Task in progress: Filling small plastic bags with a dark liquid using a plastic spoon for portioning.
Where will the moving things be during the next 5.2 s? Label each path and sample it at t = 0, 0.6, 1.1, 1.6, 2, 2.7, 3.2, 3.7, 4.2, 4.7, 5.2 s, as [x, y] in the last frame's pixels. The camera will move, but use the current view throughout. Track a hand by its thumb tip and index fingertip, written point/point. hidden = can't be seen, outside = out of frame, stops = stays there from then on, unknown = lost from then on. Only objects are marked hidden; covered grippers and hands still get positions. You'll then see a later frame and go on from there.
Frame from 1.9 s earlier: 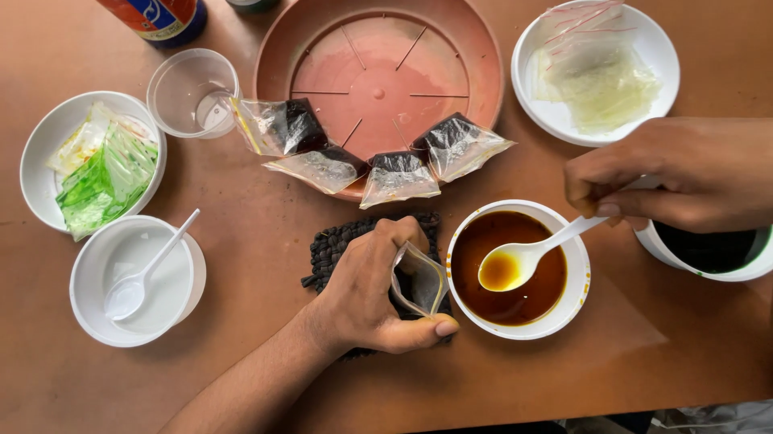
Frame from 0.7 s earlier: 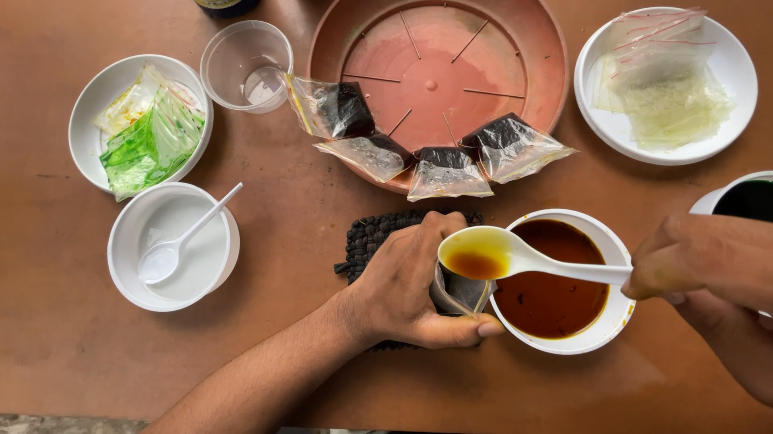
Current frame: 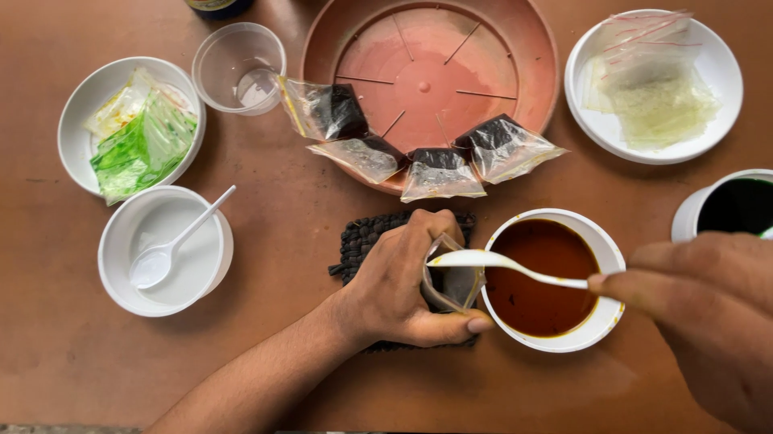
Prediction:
white plastic spoon: [527, 272] [600, 240] [584, 246] [587, 290] [591, 283] [621, 250] [577, 246] [534, 263] [530, 271] [624, 240] [598, 236]
small clear zip bag: [453, 277] [447, 273] [447, 273] [447, 274] [448, 274] [453, 277] [452, 282] [448, 292] [450, 280] stops
right hand: [649, 297]/[593, 276] [658, 226]/[660, 236] [634, 226]/[632, 239] [618, 264]/[653, 283] [631, 256]/[640, 273] [681, 226]/[671, 238] [646, 248]/[617, 223] [609, 276]/[588, 241] [607, 274]/[599, 263] [673, 232]/[695, 248] [634, 228]/[679, 231]

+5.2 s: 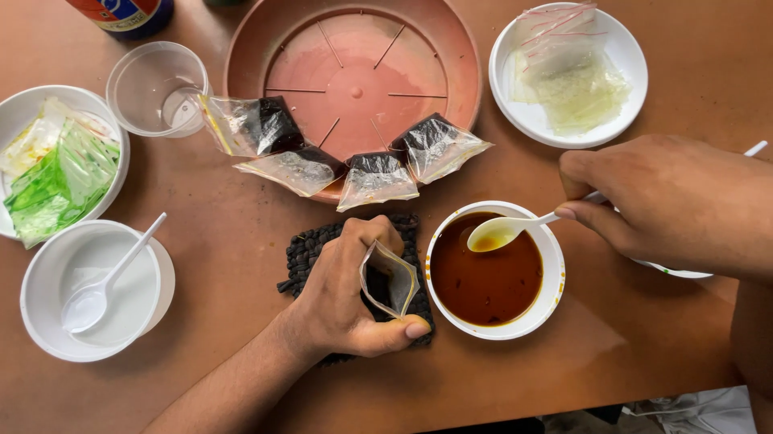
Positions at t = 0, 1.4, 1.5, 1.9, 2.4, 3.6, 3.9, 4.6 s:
white plastic spoon: [536, 222] [548, 263] [548, 262] [542, 240] [492, 241] [543, 244] [523, 257] [535, 271]
right hand: [567, 211]/[606, 210] [568, 249]/[587, 252] [565, 251]/[590, 248] [566, 223]/[592, 224] [537, 237]/[531, 218] [566, 229]/[598, 227] [544, 244]/[582, 245] [547, 260]/[576, 258]

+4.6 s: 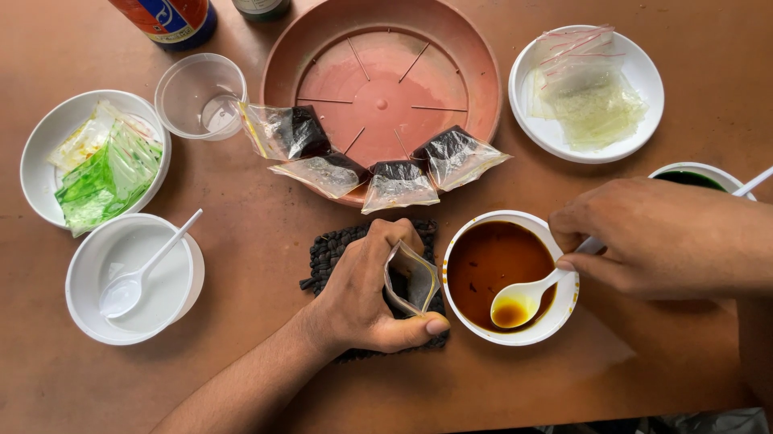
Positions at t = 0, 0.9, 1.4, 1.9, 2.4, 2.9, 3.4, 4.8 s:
white plastic spoon: [550, 280] [516, 239] [481, 265] [555, 248] [541, 276] [537, 285] [552, 267] [480, 264]
right hand: [561, 269]/[590, 268] [552, 229]/[558, 225] [531, 258]/[542, 252] [589, 233]/[603, 239] [557, 266]/[594, 269] [550, 278]/[588, 273] [573, 250]/[604, 250] [528, 270]/[545, 252]

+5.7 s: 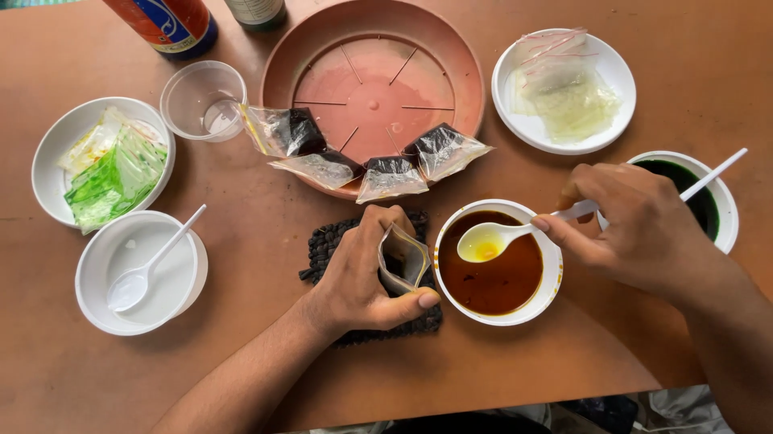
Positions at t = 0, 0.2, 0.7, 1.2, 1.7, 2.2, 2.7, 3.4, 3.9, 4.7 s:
white plastic spoon: [525, 229] [516, 232] [525, 234] [532, 262] [530, 270] [531, 271] [532, 253] [524, 250] [523, 248] [537, 214]
right hand: [542, 222]/[574, 215] [531, 223]/[568, 212] [535, 227]/[575, 214] [536, 250]/[572, 236] [534, 255]/[561, 244] [533, 257]/[562, 244] [536, 236]/[563, 222] [525, 229]/[556, 218] [523, 226]/[557, 217] [544, 197]/[580, 191]

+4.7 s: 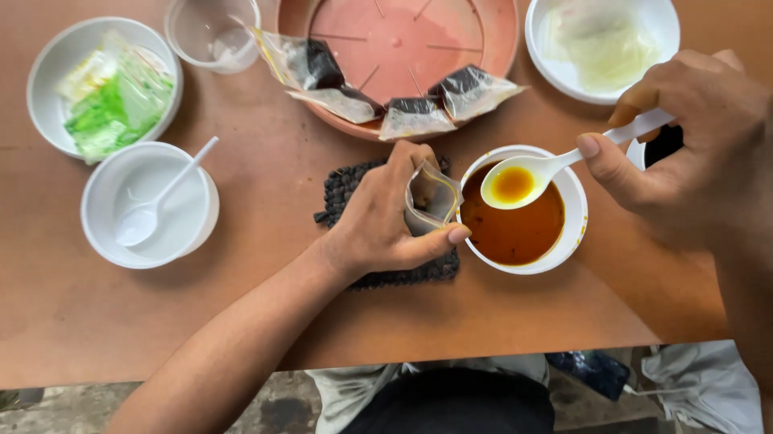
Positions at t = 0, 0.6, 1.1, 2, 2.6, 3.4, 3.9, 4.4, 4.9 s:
white plastic spoon: [570, 158] [505, 168] [534, 161] [557, 179] [554, 179] [548, 212] [544, 222] [558, 195] [522, 139]
left hand: [465, 229]/[431, 174] [463, 231]/[425, 177] [465, 229]/[431, 178] [458, 220]/[443, 168] [455, 221]/[441, 184] [462, 243]/[429, 174] [464, 247]/[423, 190] [461, 247]/[434, 179] [462, 248]/[434, 176]
right hand: [580, 137]/[619, 133] [519, 143]/[585, 141] [556, 149]/[617, 143] [562, 170]/[607, 163] [562, 169]/[606, 161] [550, 198]/[587, 187] [545, 206]/[580, 196] [562, 179]/[602, 167] [528, 115]/[590, 100]

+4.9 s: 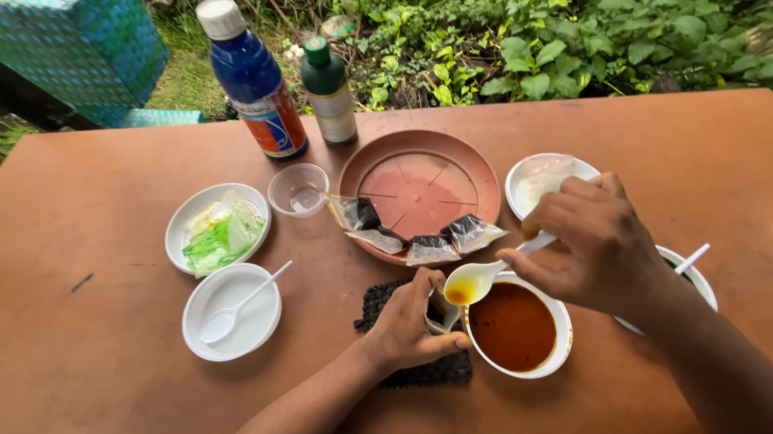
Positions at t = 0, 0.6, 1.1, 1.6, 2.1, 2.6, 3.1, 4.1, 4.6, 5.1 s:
white plastic spoon: [499, 265] [472, 294] [542, 276] [531, 279] [519, 310] [521, 322] [525, 321] [526, 266] [494, 271] [481, 283]
right hand: [501, 251]/[536, 243] [482, 291]/[525, 287] [548, 271]/[562, 266] [536, 272]/[560, 271] [522, 300]/[540, 295] [523, 312]/[539, 307] [526, 312]/[542, 308] [539, 257]/[551, 261] [512, 267]/[525, 256] [502, 279]/[529, 275]

